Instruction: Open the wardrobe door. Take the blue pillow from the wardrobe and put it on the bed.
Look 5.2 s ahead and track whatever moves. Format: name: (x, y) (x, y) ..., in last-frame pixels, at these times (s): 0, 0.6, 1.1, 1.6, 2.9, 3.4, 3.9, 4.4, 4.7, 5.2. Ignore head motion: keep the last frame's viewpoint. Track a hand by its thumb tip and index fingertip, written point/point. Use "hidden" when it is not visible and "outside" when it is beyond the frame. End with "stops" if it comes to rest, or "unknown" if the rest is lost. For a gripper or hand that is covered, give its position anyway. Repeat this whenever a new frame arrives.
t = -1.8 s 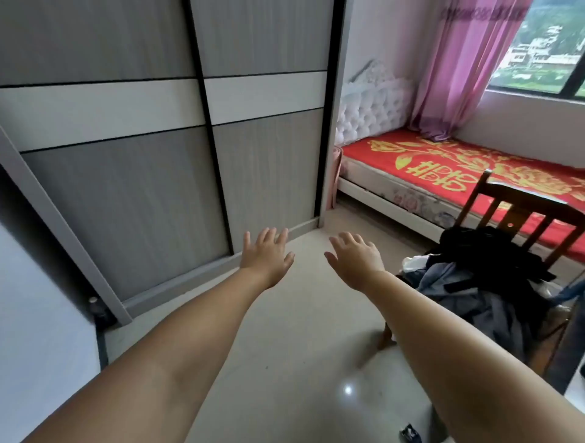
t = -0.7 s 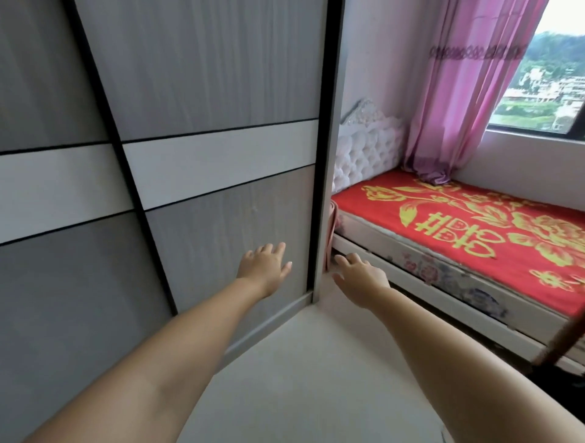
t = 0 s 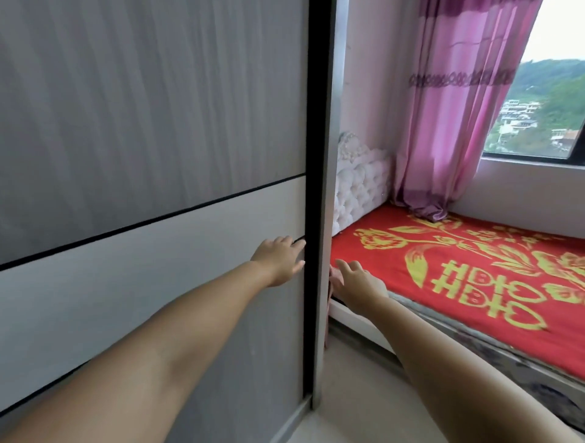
grey sliding wardrobe door with white band: (169, 228) (194, 204) (182, 224) (82, 267) outside outside outside hidden hidden hidden
blue pillow: hidden hidden hidden hidden (210, 340) (210, 340) (210, 340) (210, 340) (210, 340) (201, 352)
left hand: (302, 259)/(300, 238) (306, 201)/(312, 194) (294, 207)/(292, 204) (229, 235)/(227, 231) outside (135, 363)/(127, 354) (219, 343)/(212, 336) (203, 348)/(199, 337) (187, 348)/(184, 334) (180, 364)/(165, 353)
right hand: (331, 274)/(337, 257) (298, 225)/(310, 221) (292, 230)/(299, 230) (233, 264)/(241, 259) (39, 398)/outside (180, 338)/(184, 337) (257, 312)/(254, 305) (229, 332)/(226, 325) (217, 329)/(214, 321) (212, 339)/(206, 324)

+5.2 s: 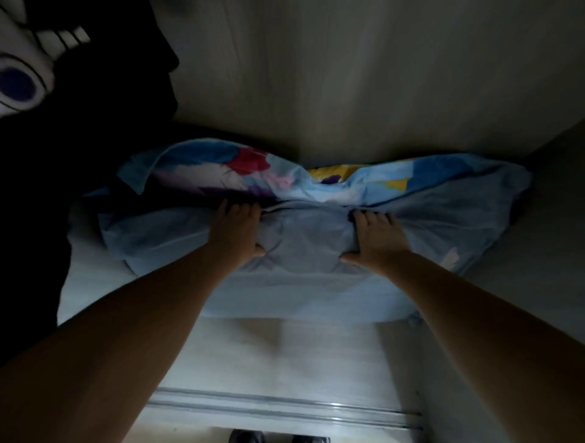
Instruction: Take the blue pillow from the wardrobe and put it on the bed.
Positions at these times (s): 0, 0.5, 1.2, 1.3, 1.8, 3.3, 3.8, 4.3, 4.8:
blue pillow: (306, 256) (320, 285) (363, 376) outside hidden hidden hidden hidden hidden
left hand: (261, 249)/(253, 206) (256, 249)/(251, 238) (142, 237)/(166, 153) (175, 250)/(212, 185) unknown
right hand: (339, 255)/(353, 211) (350, 275)/(356, 250) outside/(543, 311) unknown

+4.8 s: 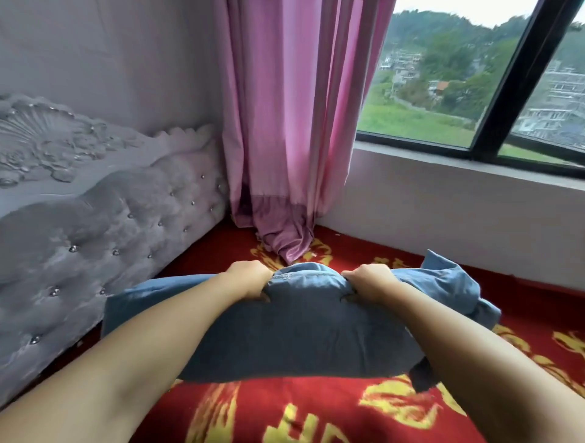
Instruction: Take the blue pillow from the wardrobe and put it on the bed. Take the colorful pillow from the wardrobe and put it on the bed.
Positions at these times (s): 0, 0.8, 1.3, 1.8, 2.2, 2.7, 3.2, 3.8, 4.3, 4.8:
blue pillow: (302, 324) (265, 255) (231, 224) (242, 222) (227, 247) (231, 251) (231, 249) (251, 234) (249, 228) (245, 231)
left hand: (270, 301)/(264, 286) (232, 232)/(231, 225) (198, 213)/(194, 209) (217, 213)/(208, 214) (207, 241)/(198, 235) (214, 253)/(200, 254) (177, 266)/(156, 282) (210, 256)/(197, 272) (210, 241)/(190, 246) (186, 205)/(178, 203)
right hand: (341, 293)/(346, 280) (286, 221)/(293, 211) (239, 192)/(245, 183) (238, 185)/(240, 181) (235, 227)/(229, 221) (244, 226)/(250, 214) (243, 225)/(246, 217) (228, 234)/(224, 228) (236, 226)/(235, 221) (220, 193)/(223, 195)

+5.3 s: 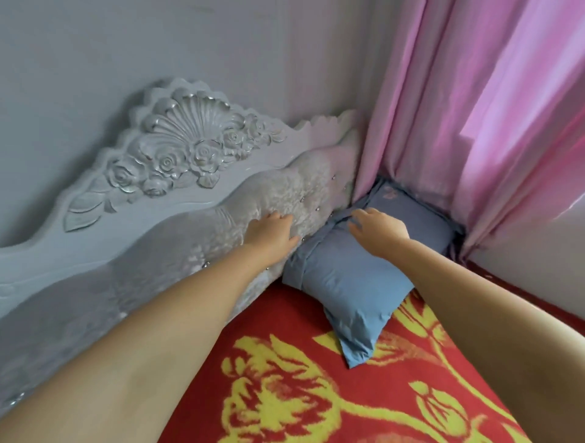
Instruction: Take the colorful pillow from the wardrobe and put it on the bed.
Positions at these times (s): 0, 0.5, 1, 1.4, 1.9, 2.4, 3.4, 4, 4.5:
left hand: (298, 233)/(288, 220) (365, 248)/(351, 231) (398, 316)/(374, 293) outside/(279, 420) outside unknown
right hand: (352, 219)/(355, 214) (434, 252)/(432, 236) (515, 322)/(500, 298) (398, 436)/(398, 406) outside unknown

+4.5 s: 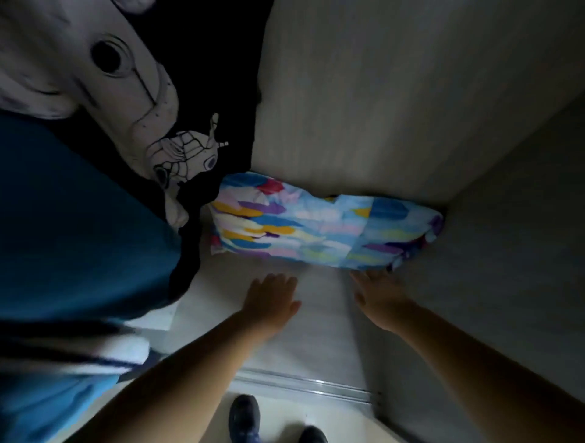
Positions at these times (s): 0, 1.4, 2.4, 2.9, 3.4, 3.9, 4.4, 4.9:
colorful feather-print pillow: (320, 227) (337, 286) outside hidden hidden hidden outside outside
left hand: (298, 298)/(293, 275) (289, 231)/(285, 230) outside unknown
right hand: (352, 291)/(352, 268) (365, 282)/(373, 272) outside unknown

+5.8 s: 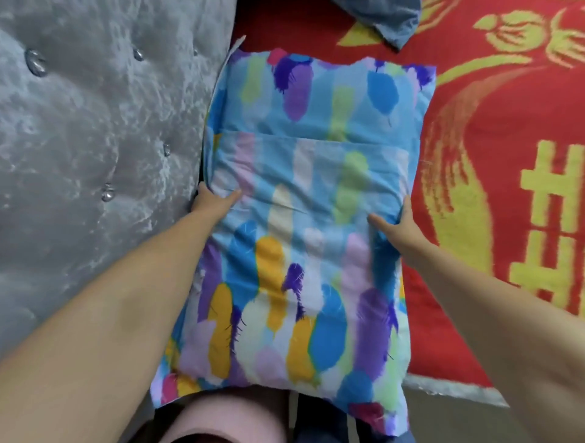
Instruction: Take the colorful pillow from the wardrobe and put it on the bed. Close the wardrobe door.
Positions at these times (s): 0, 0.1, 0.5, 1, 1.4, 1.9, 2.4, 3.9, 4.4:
colorful feather-print pillow: (297, 237) (297, 236) (303, 154) (305, 158) (304, 158) (314, 200) (314, 200) (314, 200) hidden
left hand: (242, 190)/(209, 188) (241, 186)/(225, 187) (227, 98)/(210, 94) (235, 174)/(205, 175) (228, 175)/(198, 160) outside unknown
right hand: (368, 218)/(400, 197) (374, 212)/(391, 193) (396, 130)/(405, 108) (367, 196)/(393, 183) (362, 201)/(387, 186) (467, 49)/(492, 1) unknown

